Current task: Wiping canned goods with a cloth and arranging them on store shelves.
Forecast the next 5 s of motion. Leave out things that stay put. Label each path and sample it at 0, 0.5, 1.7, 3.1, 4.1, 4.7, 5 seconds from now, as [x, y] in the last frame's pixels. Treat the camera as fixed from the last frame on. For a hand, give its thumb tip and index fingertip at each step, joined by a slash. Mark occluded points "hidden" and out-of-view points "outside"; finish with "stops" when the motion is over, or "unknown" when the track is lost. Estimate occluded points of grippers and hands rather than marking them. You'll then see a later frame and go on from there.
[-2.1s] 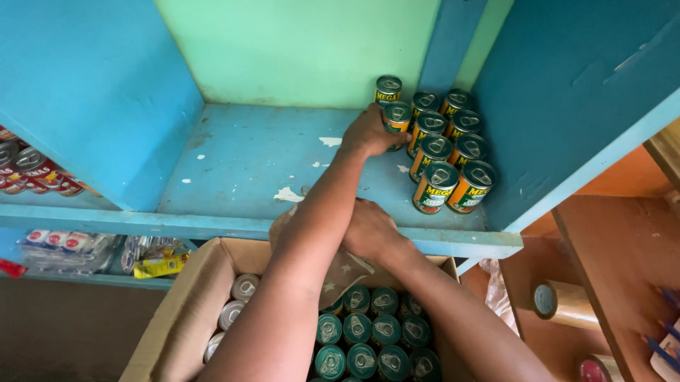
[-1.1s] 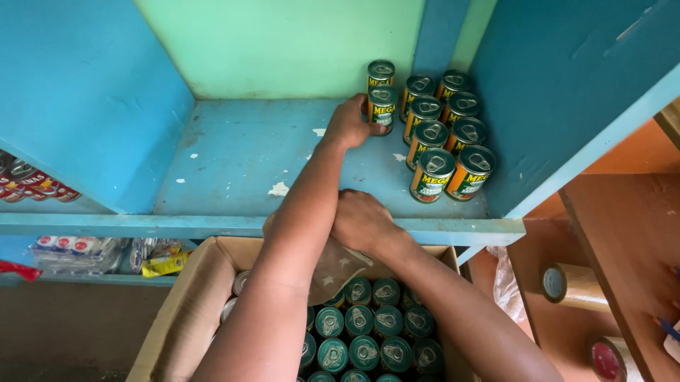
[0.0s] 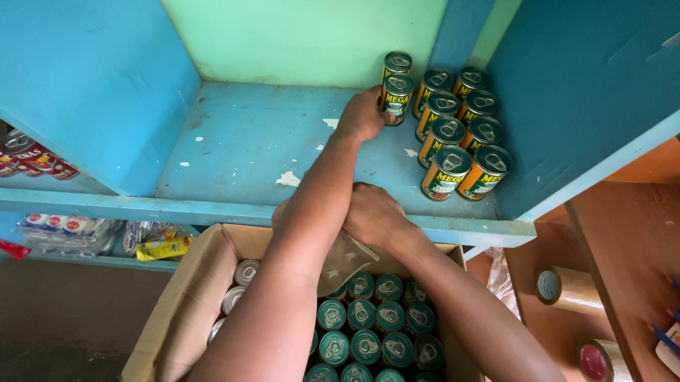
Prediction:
green Mega sardine can: hidden hidden hidden [251, 310] [277, 285] [280, 298] [327, 236]
beige star-patterned cloth: [343, 261] [342, 260] [342, 258] [347, 196] [201, 160] [202, 161] [213, 174]
left hand: [394, 120]/[386, 96] [393, 119]/[384, 92] [394, 119]/[383, 92] [317, 200]/[325, 180] [258, 181]/[268, 173] [231, 150]/[248, 151] [221, 152]/[239, 157]
right hand: [336, 205]/[344, 220] [336, 208]/[345, 219] [333, 205]/[342, 217] [366, 140]/[367, 118] [293, 294]/[279, 262] [296, 306]/[303, 269] [354, 257]/[339, 204]

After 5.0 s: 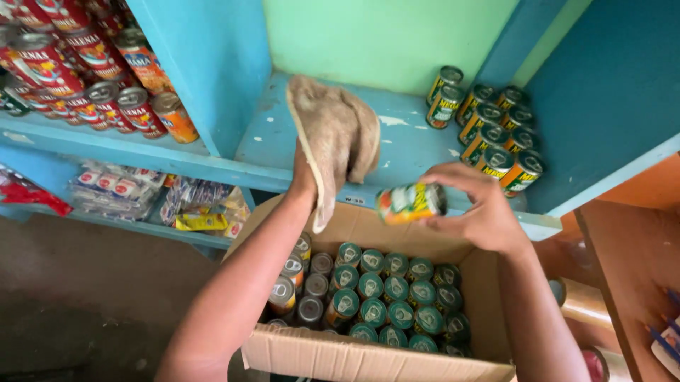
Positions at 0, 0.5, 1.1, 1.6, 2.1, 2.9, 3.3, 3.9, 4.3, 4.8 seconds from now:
green Mega sardine can: [411, 203] [450, 148] [445, 153] [432, 172] [436, 160] [437, 160] [465, 159] [429, 163] [422, 166] [416, 171]
beige star-patterned cloth: [334, 138] [355, 173] [371, 171] [400, 179] [396, 188] [384, 184] [377, 188] [399, 167] [394, 175] [389, 198]
left hand: [344, 120]/[359, 126] [353, 124]/[372, 135] [380, 144]/[388, 155] [410, 202]/[399, 195] [412, 195]/[403, 193] [395, 182]/[385, 184] [387, 169]/[384, 170] [396, 179]/[401, 171] [399, 179]/[388, 177] [403, 184]/[400, 182]
right hand: [426, 226]/[422, 179] [468, 145]/[475, 150] [415, 171]/[448, 127] [402, 178]/[418, 150] [414, 172]/[437, 138] [410, 174]/[443, 140] [490, 149]/[460, 139] [403, 188]/[428, 145] [398, 183]/[419, 146] [397, 180]/[407, 151]

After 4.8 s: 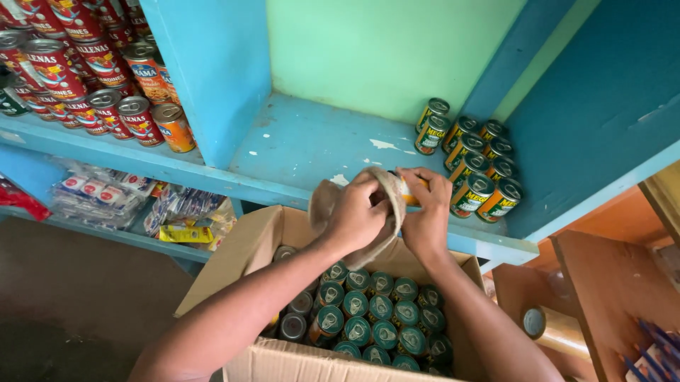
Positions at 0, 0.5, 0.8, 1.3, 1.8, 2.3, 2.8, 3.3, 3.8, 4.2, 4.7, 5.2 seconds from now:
green Mega sardine can: [407, 189] [416, 175] [426, 170] [424, 173] [416, 178] [413, 178] [416, 180] [430, 179] [429, 175] [422, 180] [406, 193] [381, 197]
beige star-patterned cloth: [380, 212] [342, 191] [349, 193] [347, 189] [343, 186] [348, 174] [389, 201] [372, 225] [355, 197] [360, 196] [379, 202] [341, 215]
left hand: [394, 200]/[392, 198] [334, 143]/[342, 144] [348, 152]/[354, 152] [348, 149]/[351, 150] [344, 144]/[348, 148] [365, 144]/[358, 132] [400, 194]/[397, 191] [401, 203]/[413, 204] [360, 161]/[362, 139] [359, 155]/[358, 138] [391, 185]/[397, 165] [370, 167]/[386, 157]
right hand: [389, 196]/[400, 170] [392, 193]/[429, 156] [401, 187]/[445, 149] [397, 188]/[433, 157] [393, 197]/[431, 162] [390, 194]/[424, 157] [403, 189]/[412, 159] [420, 189]/[416, 163] [405, 194]/[446, 157] [398, 201]/[436, 166] [388, 204]/[408, 175] [380, 204]/[384, 184]

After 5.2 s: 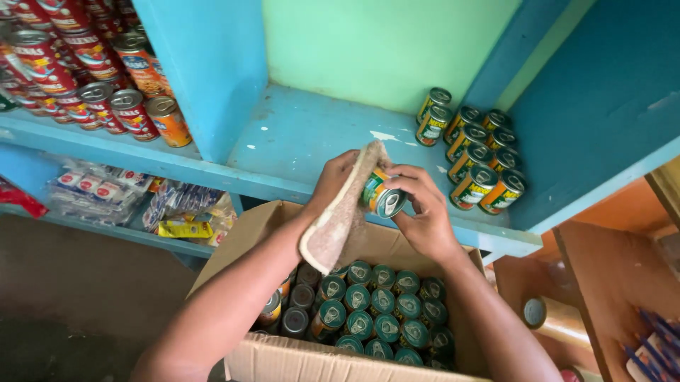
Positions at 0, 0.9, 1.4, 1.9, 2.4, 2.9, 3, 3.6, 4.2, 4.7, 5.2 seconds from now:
green Mega sardine can: [382, 194] [378, 202] [383, 204] [379, 200] [388, 202] [369, 201] [374, 204] [374, 209] [376, 205] [381, 205] [377, 213]
beige star-patterned cloth: [342, 212] [349, 224] [357, 224] [349, 215] [369, 225] [346, 212] [350, 214] [355, 221] [349, 226] [365, 221] [363, 231]
left hand: [371, 163]/[387, 153] [370, 167]/[362, 166] [374, 172]/[370, 169] [358, 152]/[357, 173] [384, 182]/[381, 172] [369, 156]/[373, 173] [374, 159]/[373, 175] [371, 173]/[366, 173] [373, 168]/[373, 169] [376, 172]/[373, 178] [383, 179]/[378, 184]
right hand: [382, 201]/[386, 181] [365, 229]/[376, 180] [369, 228]/[382, 198] [381, 225]/[371, 180] [375, 220]/[378, 183] [371, 223]/[375, 173] [359, 239]/[365, 181] [362, 238]/[368, 181] [369, 236]/[368, 180] [360, 233]/[374, 176] [360, 233]/[366, 203]

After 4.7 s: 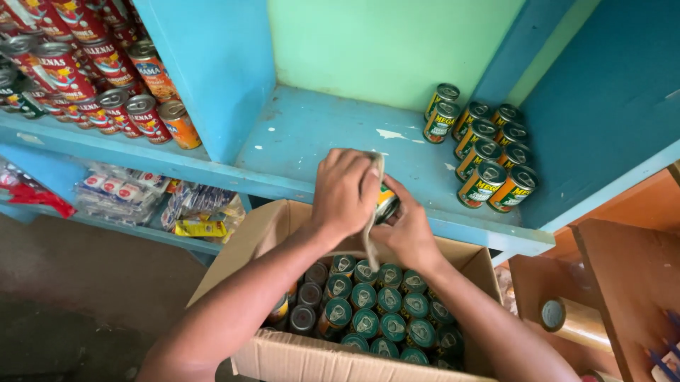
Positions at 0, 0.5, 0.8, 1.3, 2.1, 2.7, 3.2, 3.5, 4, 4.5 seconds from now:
green Mega sardine can: [385, 202] [381, 210] [380, 189] [388, 206] [411, 188] [427, 176] [421, 184] [414, 184] [403, 178] [430, 156]
beige star-patterned cloth: [369, 218] [365, 228] [349, 214] [373, 223] [414, 215] [420, 225] [407, 220] [395, 234] [363, 217] [363, 212]
left hand: [379, 168]/[376, 174] [387, 175]/[382, 180] [362, 143]/[369, 162] [388, 168]/[386, 184] [416, 202]/[427, 186] [412, 194]/[417, 171] [420, 209]/[426, 157] [414, 197]/[405, 156] [371, 164]/[369, 160] [361, 179]/[362, 179]
right hand: [364, 230]/[379, 173] [365, 229]/[370, 199] [380, 217]/[375, 172] [379, 227]/[382, 187] [397, 197]/[404, 167] [414, 180]/[425, 157] [405, 194]/[412, 166] [403, 190]/[408, 171] [399, 198]/[421, 166] [421, 165]/[442, 134]

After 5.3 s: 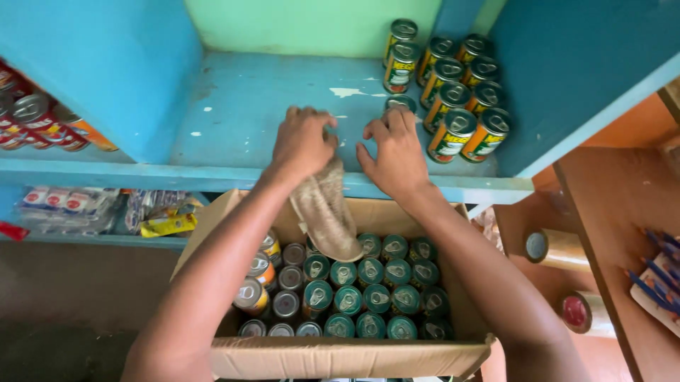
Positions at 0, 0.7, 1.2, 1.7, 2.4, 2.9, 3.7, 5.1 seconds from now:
green Mega sardine can: [399, 68] [399, 68] [399, 68] [399, 68] [399, 68] [399, 68] [392, 56] [387, 58]
green Mega sardine can: [399, 109] [398, 101] [400, 93] [401, 91] [400, 86] [395, 90] stops
beige star-patterned cloth: [324, 207] [346, 207] stops
left hand: [332, 138]/[333, 128] [399, 125]/[395, 104] [406, 122]/[390, 94] [392, 119]/[386, 94] [388, 114]/[384, 90] [363, 98]/[369, 75] [370, 87]/[375, 73] [368, 42]/[370, 41]
right hand: [360, 148]/[369, 138] [358, 164]/[375, 159] [361, 159]/[385, 141] [374, 160]/[386, 126] [372, 156]/[383, 122] [367, 157]/[379, 126] [362, 158]/[374, 129] [362, 153]/[372, 131]

